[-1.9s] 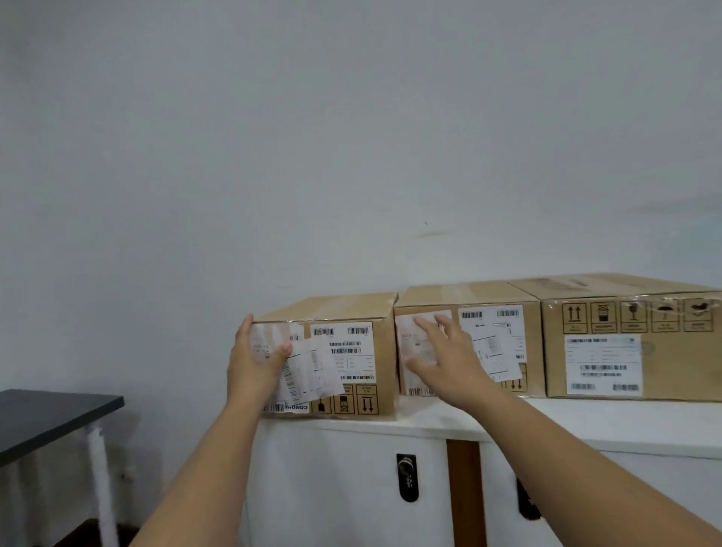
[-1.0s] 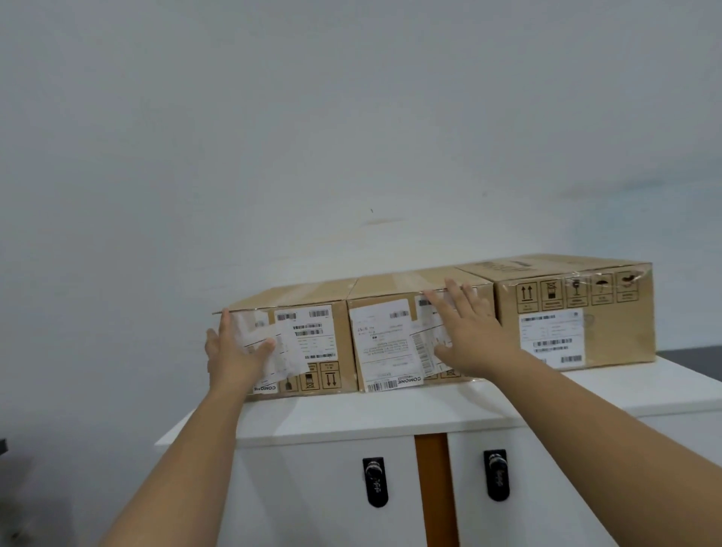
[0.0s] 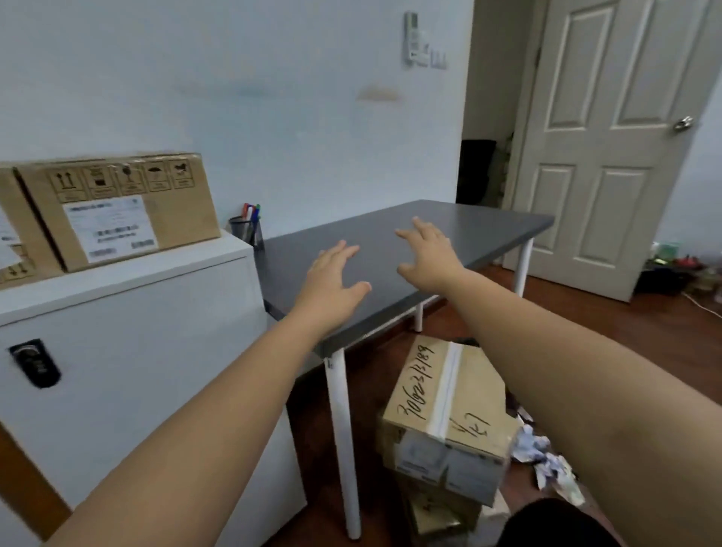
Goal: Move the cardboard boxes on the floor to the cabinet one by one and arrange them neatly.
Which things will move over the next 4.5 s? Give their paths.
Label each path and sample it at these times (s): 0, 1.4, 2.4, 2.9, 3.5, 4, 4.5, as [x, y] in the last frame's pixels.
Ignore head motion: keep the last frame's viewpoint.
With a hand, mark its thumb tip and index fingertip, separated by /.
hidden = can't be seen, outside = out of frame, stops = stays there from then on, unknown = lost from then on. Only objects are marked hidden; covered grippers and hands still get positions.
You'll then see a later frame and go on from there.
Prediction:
cardboard box with white tape and handwriting: [449, 412] [471, 403] [572, 323] [647, 226] [281, 21] outside outside
left hand: [368, 281]/[357, 244] [431, 419]/[422, 419] [503, 309]/[476, 293] [539, 207]/[497, 182] [211, 10]/outside outside unknown
right hand: [398, 264]/[400, 228] [507, 425]/[512, 431] [623, 291]/[621, 270] [696, 233]/outside [409, 133]/[436, 86] outside outside

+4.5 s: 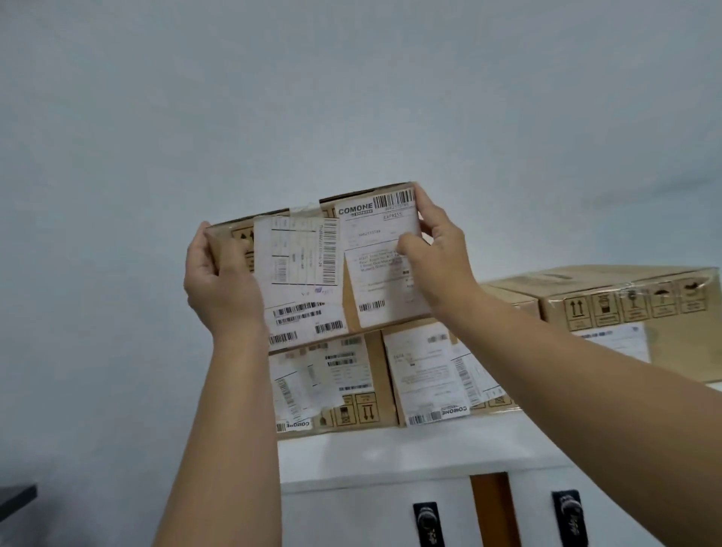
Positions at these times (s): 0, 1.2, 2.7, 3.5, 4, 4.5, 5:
cardboard box with white tape and handwriting: [322, 268] [288, 287] hidden hidden hidden hidden hidden
left hand: [226, 234]/[216, 224] [254, 309]/[256, 325] unknown
right hand: [403, 241]/[412, 187] [368, 318]/[366, 300] unknown

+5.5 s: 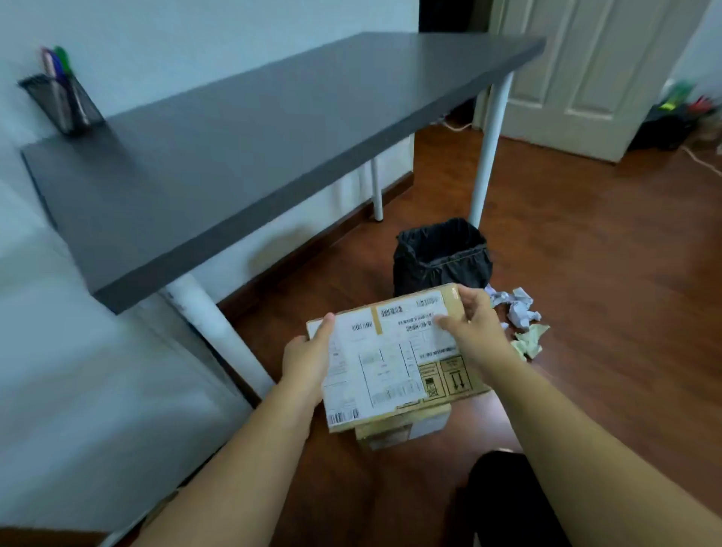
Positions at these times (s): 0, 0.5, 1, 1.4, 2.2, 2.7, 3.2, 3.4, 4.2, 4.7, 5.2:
cardboard box with plain top: [397, 355] [441, 269] outside hidden hidden hidden hidden outside outside stops
left hand: [333, 315]/[335, 339] [318, 155]/[312, 199] unknown
right hand: [437, 316]/[450, 295] [604, 220]/[691, 141] unknown

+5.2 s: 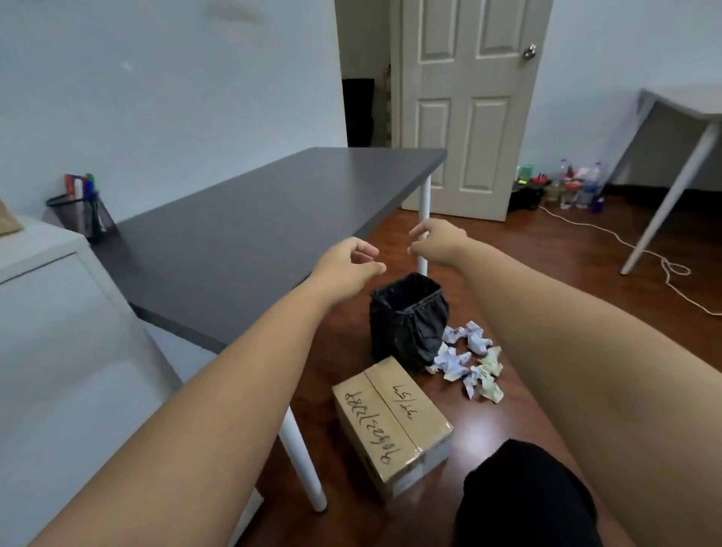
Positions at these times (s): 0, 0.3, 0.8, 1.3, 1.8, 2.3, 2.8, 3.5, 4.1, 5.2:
cardboard box with clear tape and handwriting: [391, 425] [391, 425] [391, 425] [394, 409] [408, 398] [473, 329] [611, 172] outside outside outside
left hand: [384, 266]/[379, 258] [407, 325]/[402, 319] [391, 425]/[387, 425] [397, 465]/[386, 465] [378, 400]/[369, 414] [429, 314]/[406, 291] [499, 144]/[480, 113] unknown
right hand: [406, 251]/[406, 238] [437, 314]/[439, 312] [446, 398]/[448, 392] [448, 431]/[450, 425] [441, 386]/[442, 385] [507, 302]/[510, 292] [708, 123]/[703, 118] outside outside outside

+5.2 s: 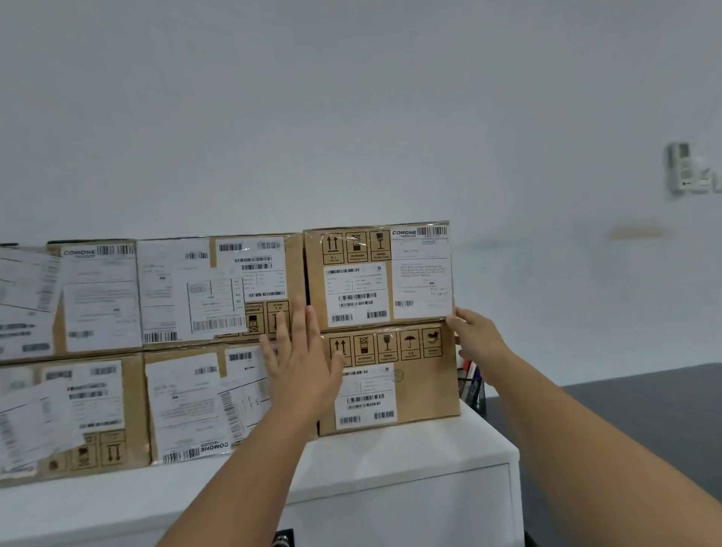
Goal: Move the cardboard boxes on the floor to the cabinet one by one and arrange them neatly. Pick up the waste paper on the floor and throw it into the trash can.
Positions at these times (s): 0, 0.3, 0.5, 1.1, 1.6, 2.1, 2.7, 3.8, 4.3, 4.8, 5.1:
left hand: [339, 344]/[302, 302] [342, 356]/[310, 309] [340, 355]/[308, 309] [533, 399]/[523, 326] outside unknown
right hand: [448, 316]/[438, 308] [446, 316]/[433, 316] [447, 316]/[433, 312] [672, 406]/[659, 374] outside unknown

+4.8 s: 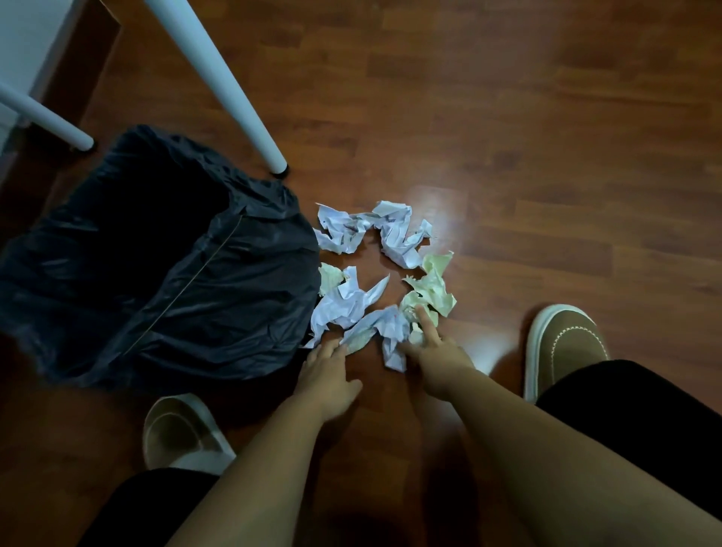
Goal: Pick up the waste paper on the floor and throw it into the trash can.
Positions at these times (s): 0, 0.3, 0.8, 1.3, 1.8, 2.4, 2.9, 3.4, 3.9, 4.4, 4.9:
crumpled white paper: [387, 332] [375, 339] [366, 268] [91, 273] [191, 270] [191, 270] [191, 270] [191, 270] hidden hidden hidden
bunch of crumpled pale yellow paper: [416, 318] [420, 321] [450, 326] [157, 145] [204, 233] [204, 233] [204, 233] [204, 233] hidden hidden hidden
crumpled white paper with small yellow scrap: [343, 300] [343, 300] [343, 300] [343, 300] [343, 300] [343, 300] [370, 322] outside [67, 248] stops
bunch of crumpled white and yellow paper: [402, 235] [402, 235] [402, 235] [402, 235] [402, 235] [402, 235] [429, 225] outside [181, 224] stops
crumpled white paper: [341, 229] [341, 229] [341, 229] [341, 229] [341, 229] [341, 229] [341, 229] [341, 229] [341, 229] [341, 229] [335, 207]
left hand: [360, 376]/[343, 336] [344, 378]/[330, 343] [330, 372]/[311, 307] [92, 380]/[24, 322] [327, 354]/[309, 298] [369, 336]/[362, 265] [354, 336]/[372, 322] outside [55, 331]/[82, 319] [214, 251]/[188, 244] [182, 213]/[160, 212]
right hand: [425, 366]/[396, 344] [425, 347]/[408, 327] [461, 330]/[448, 324] [66, 139]/[43, 94] [359, 213]/[355, 182] [429, 294]/[381, 247] [432, 263]/[422, 263] [228, 38]/outside [180, 240]/[184, 252] [354, 228]/[342, 215] [314, 247]/[307, 225]

